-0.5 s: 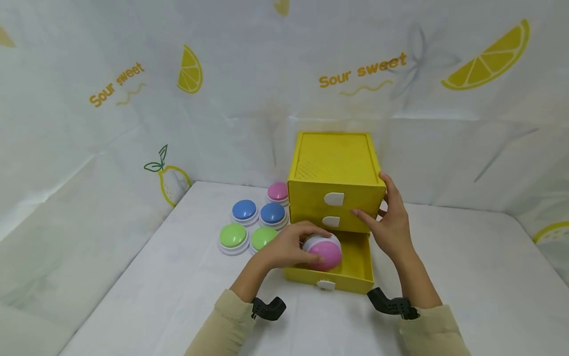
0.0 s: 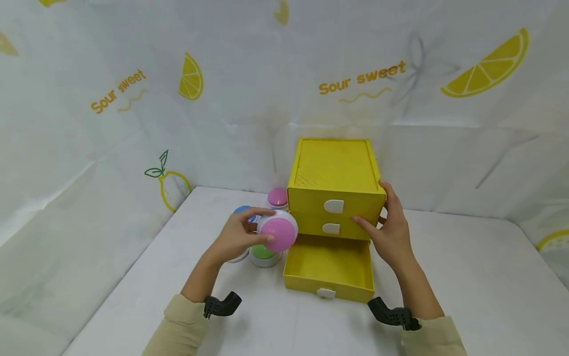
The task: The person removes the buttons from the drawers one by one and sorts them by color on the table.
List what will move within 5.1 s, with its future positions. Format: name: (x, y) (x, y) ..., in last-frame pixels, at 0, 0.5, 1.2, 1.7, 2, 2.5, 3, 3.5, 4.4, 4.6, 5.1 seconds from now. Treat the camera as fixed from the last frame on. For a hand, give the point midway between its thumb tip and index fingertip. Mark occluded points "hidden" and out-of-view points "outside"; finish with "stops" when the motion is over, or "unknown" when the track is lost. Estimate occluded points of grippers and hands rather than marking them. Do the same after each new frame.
pink button with white base: (278, 231) (251, 194) stops
left hand: (282, 226) (252, 187) (256, 188) (252, 195) (252, 195) (254, 193) (263, 227) (288, 277) (328, 297) (330, 295) (333, 285)

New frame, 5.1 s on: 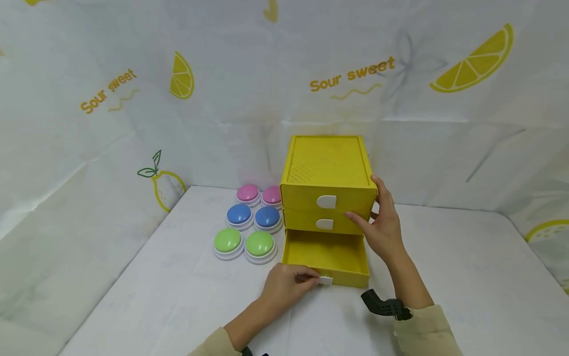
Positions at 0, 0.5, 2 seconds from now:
yellow drawer with white handle: (326, 261) (326, 253) (324, 241)
left hand: (326, 281) (327, 265) (328, 243)

